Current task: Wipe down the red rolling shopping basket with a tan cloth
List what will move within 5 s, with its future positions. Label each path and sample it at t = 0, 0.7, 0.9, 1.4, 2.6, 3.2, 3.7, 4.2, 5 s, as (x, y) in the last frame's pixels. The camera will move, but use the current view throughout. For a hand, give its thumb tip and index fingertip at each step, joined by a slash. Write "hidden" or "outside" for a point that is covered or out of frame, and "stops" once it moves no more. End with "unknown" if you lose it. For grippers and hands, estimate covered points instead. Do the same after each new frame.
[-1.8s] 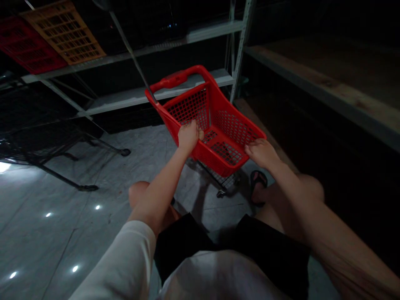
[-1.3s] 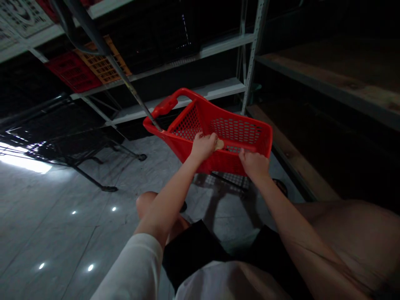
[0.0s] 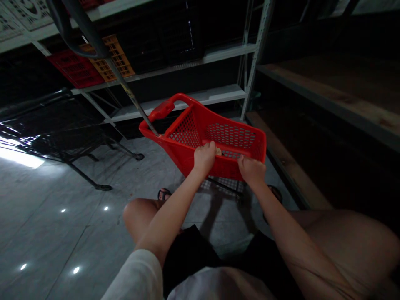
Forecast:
red rolling shopping basket: (206, 142) (201, 145) (200, 146) (201, 148) (198, 143) (208, 145) (200, 150) (197, 157) (193, 145)
tan cloth: (217, 152) (221, 155) (223, 161) (241, 178) (249, 159) (250, 147) (252, 177) (253, 156) (221, 170)
left hand: (211, 149)/(210, 149) (221, 152)/(217, 149) (220, 148)/(221, 141) (208, 154)/(199, 160) (247, 152)/(237, 163) (246, 172)/(240, 173) (247, 190)/(244, 181) (242, 215)/(248, 201) (198, 184)/(193, 186)
right hand: (242, 157)/(244, 164) (237, 158)/(237, 159) (221, 162)/(226, 148) (248, 175)/(240, 167) (246, 164)/(250, 156) (250, 144)/(246, 140) (250, 179)/(250, 173) (253, 156)/(251, 155) (217, 174)/(221, 166)

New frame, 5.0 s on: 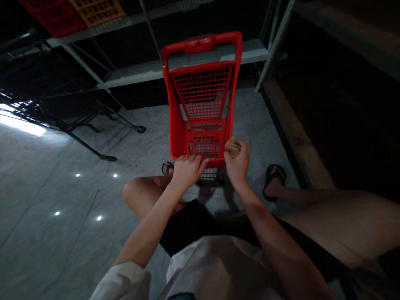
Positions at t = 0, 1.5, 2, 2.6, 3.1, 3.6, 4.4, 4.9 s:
red rolling shopping basket: (202, 117) (210, 111) (207, 108) (205, 110) (200, 109) (199, 111) (223, 115) (229, 120)
tan cloth: (233, 148) (231, 135) (227, 122) (236, 89) (218, 120) (227, 104) (306, 83) (278, 124)
left hand: (205, 161)/(199, 163) (205, 150)/(205, 157) (199, 148)/(199, 154) (220, 157)/(221, 157) (204, 154)/(204, 158) (181, 146)/(181, 155) (196, 138)/(195, 143) (195, 141)/(195, 145)
right hand: (227, 152)/(233, 143) (232, 139)/(231, 120) (227, 127)/(225, 109) (235, 90)/(234, 76) (218, 123)/(213, 118) (226, 108)/(220, 108) (309, 81)/(301, 69) (287, 122)/(276, 123)

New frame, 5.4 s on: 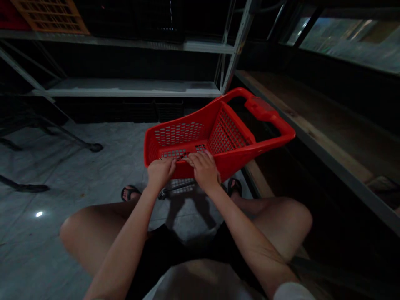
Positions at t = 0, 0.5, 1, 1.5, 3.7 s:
red rolling shopping basket: (206, 140) (214, 145) (219, 145) stops
tan cloth: (195, 158) (229, 162) (189, 162) (161, 166) (202, 202)
left hand: (174, 160)/(172, 162) (190, 170)/(183, 159) (178, 169)/(179, 163) (168, 171)/(172, 168) (208, 200)/(210, 203)
right hand: (197, 162)/(190, 156) (229, 159)/(224, 154) (205, 163)/(204, 161) (205, 161)/(211, 168) (238, 153)/(229, 145)

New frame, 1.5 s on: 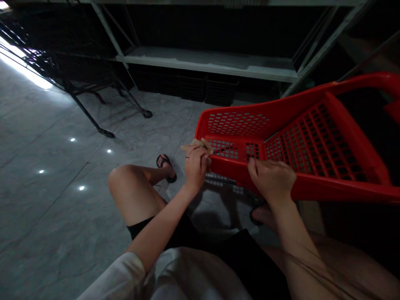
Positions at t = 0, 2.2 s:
tan cloth: (199, 148) (231, 203)
left hand: (205, 155)/(209, 153) (239, 203)/(240, 207)
right hand: (252, 159)/(255, 170) (303, 165)/(294, 151)

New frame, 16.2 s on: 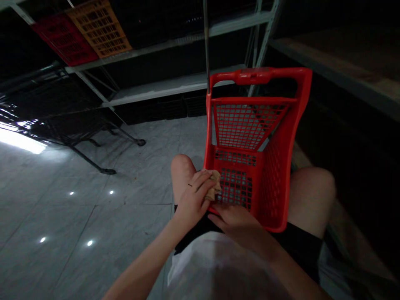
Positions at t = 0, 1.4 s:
red rolling shopping basket: (250, 154) (235, 117)
tan cloth: (212, 184) (227, 141)
left hand: (206, 192)/(216, 181) (220, 144)/(232, 138)

